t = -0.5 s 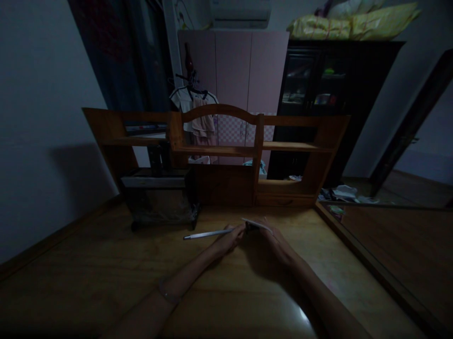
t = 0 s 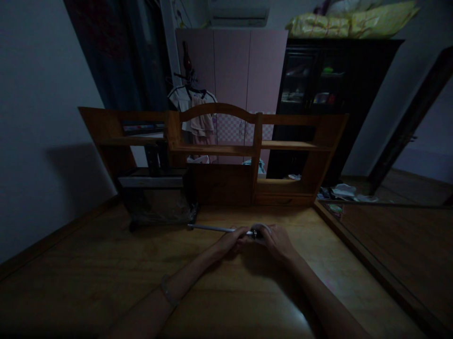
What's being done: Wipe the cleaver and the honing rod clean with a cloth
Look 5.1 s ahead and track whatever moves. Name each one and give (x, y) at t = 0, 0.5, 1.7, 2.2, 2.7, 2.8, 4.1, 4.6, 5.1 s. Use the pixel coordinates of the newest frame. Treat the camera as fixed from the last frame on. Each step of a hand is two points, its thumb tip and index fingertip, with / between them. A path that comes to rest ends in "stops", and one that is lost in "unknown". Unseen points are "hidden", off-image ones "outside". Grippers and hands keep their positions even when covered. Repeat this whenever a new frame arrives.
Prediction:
steel honing rod with black handle: (233, 231) (233, 232) (225, 221) (222, 221) (226, 223) (226, 224) (225, 225) (223, 222) (222, 223)
white wiping cloth: (260, 229) (268, 225) (275, 223) (275, 213) (278, 213) (279, 214) (273, 221) (269, 218) (265, 215)
left hand: (248, 226)/(239, 240) (249, 228)/(239, 240) (234, 216)/(226, 230) (232, 216)/(225, 228) (236, 217)/(227, 230) (237, 217)/(229, 230) (240, 218)/(235, 226) (234, 216)/(228, 226) (235, 215)/(230, 227)
right hand: (261, 230)/(253, 231) (277, 220)/(270, 230) (280, 217)/(275, 211) (281, 214)/(277, 209) (281, 213)/(283, 209) (282, 213)/(283, 209) (280, 212)/(276, 211) (276, 212)/(268, 207) (273, 213)/(262, 206)

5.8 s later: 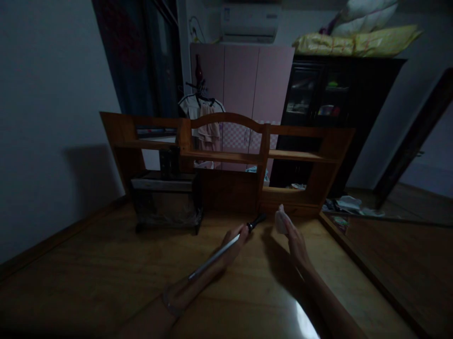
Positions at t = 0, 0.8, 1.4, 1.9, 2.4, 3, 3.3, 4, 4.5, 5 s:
steel honing rod with black handle: (232, 242) (233, 239) (230, 233) (231, 234) (230, 233) (233, 235) (229, 232) (233, 236) (233, 235) (232, 233)
white wiping cloth: (282, 221) (255, 229) (255, 230) (255, 228) (255, 227) (255, 228) (255, 229) (273, 231) (274, 232) (262, 224)
left hand: (247, 228)/(249, 236) (249, 231)/(248, 243) (244, 226)/(240, 239) (247, 232)/(242, 242) (246, 228)/(242, 241) (248, 232)/(244, 246) (244, 229)/(239, 241) (251, 232)/(242, 241) (248, 232)/(239, 240) (244, 230)/(236, 239)
right hand: (288, 221)/(280, 213) (259, 241)/(251, 227) (259, 244)/(252, 225) (261, 243)/(252, 225) (260, 245)/(252, 225) (261, 244)/(251, 226) (260, 246)/(251, 227) (282, 223)/(274, 220) (283, 221)/(271, 219) (270, 233)/(261, 223)

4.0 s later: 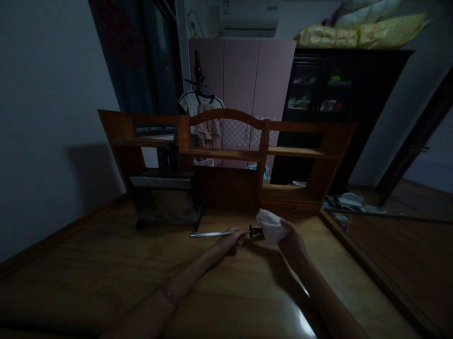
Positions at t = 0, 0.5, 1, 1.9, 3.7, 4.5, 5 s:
white wiping cloth: (272, 227) (272, 229) (260, 220) (266, 225) (255, 230) (273, 232) (278, 234)
left hand: (249, 229)/(240, 237) (247, 228)/(238, 236) (243, 227)/(235, 235) (242, 227)/(234, 235) (241, 224)/(232, 233) (241, 226)/(231, 234) (247, 229)/(237, 239)
right hand: (281, 220)/(273, 216) (282, 218)/(270, 216) (268, 230)/(259, 219) (273, 231)/(263, 224) (266, 245)/(249, 223) (271, 229)/(266, 236) (277, 232)/(273, 236)

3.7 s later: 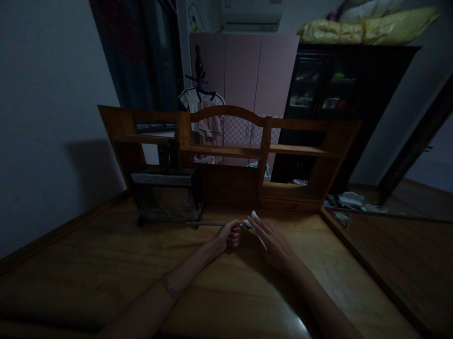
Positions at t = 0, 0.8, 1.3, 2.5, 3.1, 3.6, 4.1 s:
steel honing rod with black handle: (229, 225) (232, 225) (236, 231) stops
white wiping cloth: (256, 228) (274, 230) (278, 232) (287, 224) (267, 236) (269, 235) (271, 235)
left hand: (242, 222)/(232, 231) (241, 224)/(232, 232) (248, 227)/(238, 236) (249, 229)/(237, 236) (250, 229)/(240, 239) stops
right hand: (267, 243)/(250, 221) (272, 228)/(267, 234) (278, 230)/(274, 234) (297, 218)/(285, 217) (266, 230)/(260, 241) (265, 232)/(263, 240) (267, 231)/(265, 239)

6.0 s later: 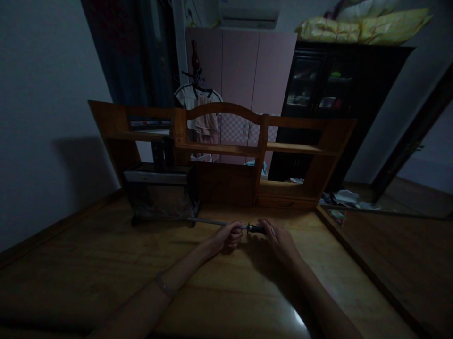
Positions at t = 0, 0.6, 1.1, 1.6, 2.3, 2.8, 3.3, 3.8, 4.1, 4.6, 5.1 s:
white wiping cloth: (266, 226) (259, 231) (257, 233) (261, 220) (265, 228) (260, 234) (261, 231) (262, 232) stops
left hand: (243, 223)/(232, 232) (242, 223)/(231, 230) (240, 220)/(229, 229) (237, 217)/(227, 226) (239, 220)/(229, 229) stops
right hand: (266, 224)/(258, 224) (254, 235)/(252, 220) (263, 236)/(249, 222) (269, 238)/(252, 222) (259, 235)/(247, 222) (264, 236)/(251, 225) (264, 233)/(253, 224) (264, 237)/(250, 228) (267, 241)/(250, 229) (269, 244)/(249, 230) (262, 236)/(251, 230)

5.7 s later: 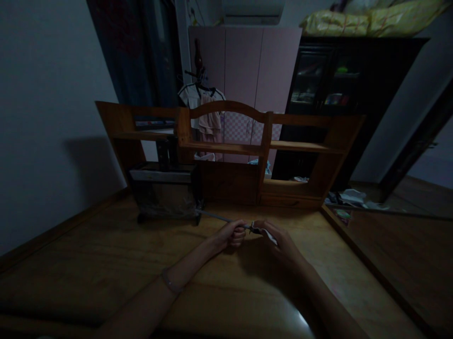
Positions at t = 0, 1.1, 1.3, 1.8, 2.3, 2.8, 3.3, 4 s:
steel honing rod with black handle: (235, 223) (235, 222) (235, 223) (236, 222) (238, 223) (236, 223) (237, 229) (241, 244)
white wiping cloth: (268, 234) (268, 230) (270, 230) (275, 234) (284, 233) (280, 231) (279, 227) (271, 230)
left hand: (246, 222)/(234, 230) (245, 222)/(233, 230) (246, 222)/(234, 230) (244, 220)/(231, 228) (247, 221)/(235, 229) (246, 218)/(237, 228) (251, 223)/(249, 235) (254, 230)/(255, 231)
right hand: (264, 235)/(254, 228) (264, 228)/(255, 227) (266, 227)/(257, 228) (276, 225)/(266, 228) (285, 220)/(278, 222) (284, 219)/(276, 218) (282, 220)/(275, 220) (275, 221)/(271, 219)

